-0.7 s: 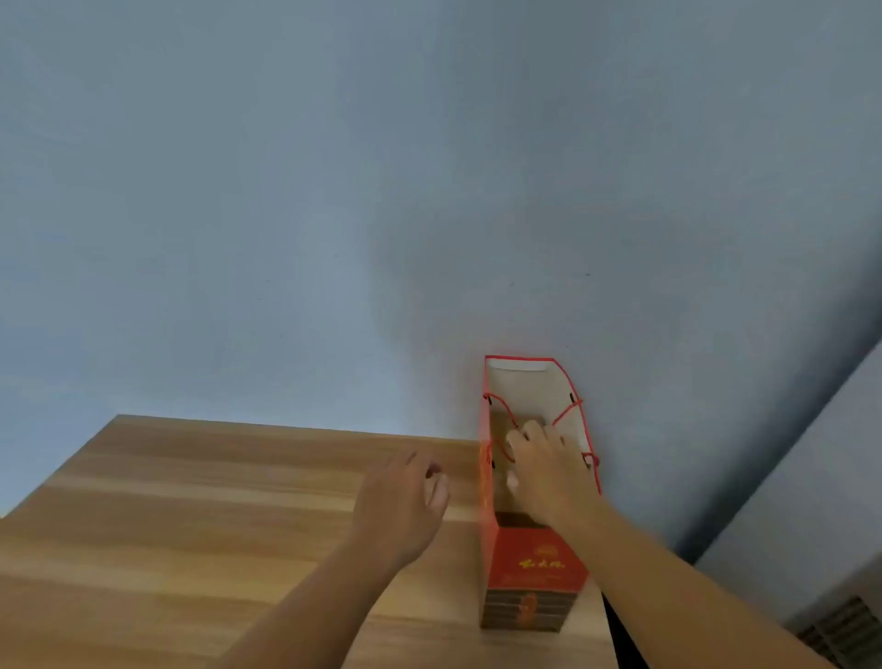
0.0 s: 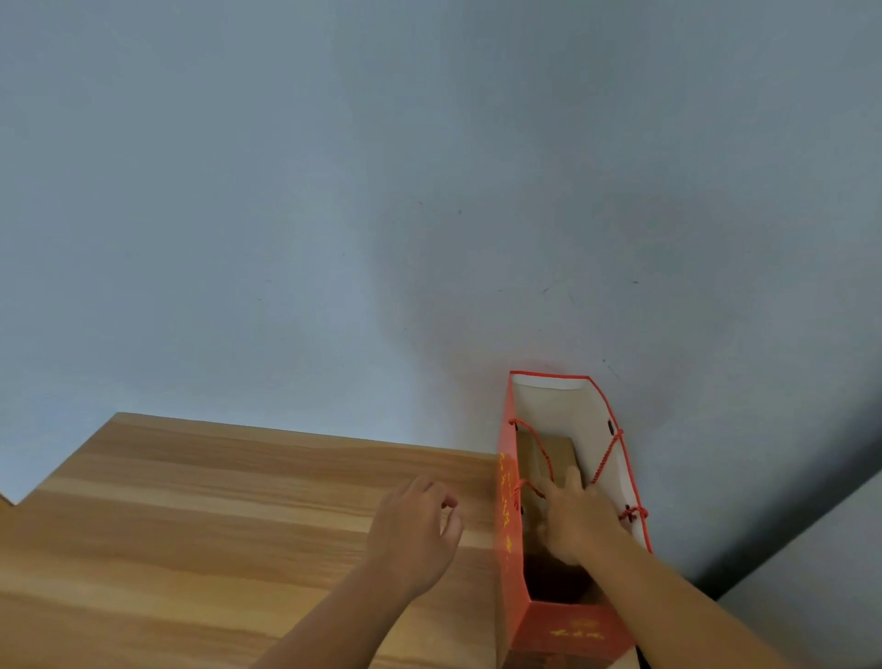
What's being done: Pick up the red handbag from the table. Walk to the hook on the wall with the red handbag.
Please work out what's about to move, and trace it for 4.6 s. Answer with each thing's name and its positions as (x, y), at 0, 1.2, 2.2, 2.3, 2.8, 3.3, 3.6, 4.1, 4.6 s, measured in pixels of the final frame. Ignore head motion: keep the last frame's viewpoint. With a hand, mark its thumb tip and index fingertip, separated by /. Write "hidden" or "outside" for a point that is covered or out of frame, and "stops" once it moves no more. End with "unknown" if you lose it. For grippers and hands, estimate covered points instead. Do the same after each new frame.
red paper gift bag: (568, 552) (544, 601) outside hidden hidden hidden hidden hidden hidden
left hand: (463, 500)/(462, 492) (571, 459)/(563, 459) unknown
right hand: (539, 523)/(539, 474) (588, 470)/(586, 455) unknown

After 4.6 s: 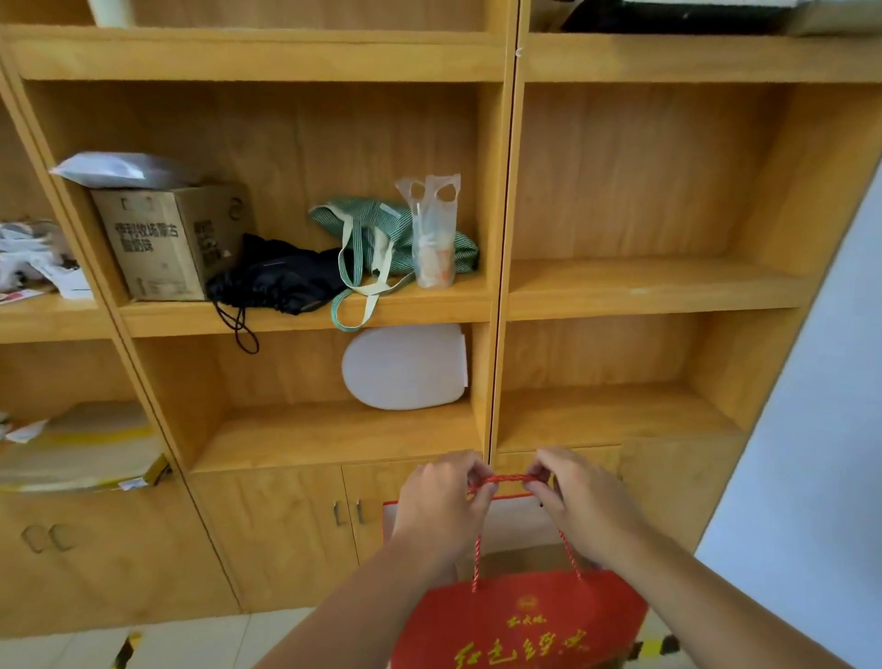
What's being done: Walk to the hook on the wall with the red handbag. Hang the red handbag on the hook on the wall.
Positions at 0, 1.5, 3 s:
red paper gift bag: (513, 607) (765, 426) outside
left hand: (496, 478)/(492, 477) (793, 360)/(791, 358) outside
right hand: (525, 483)/(532, 484) (841, 368)/(847, 369) outside

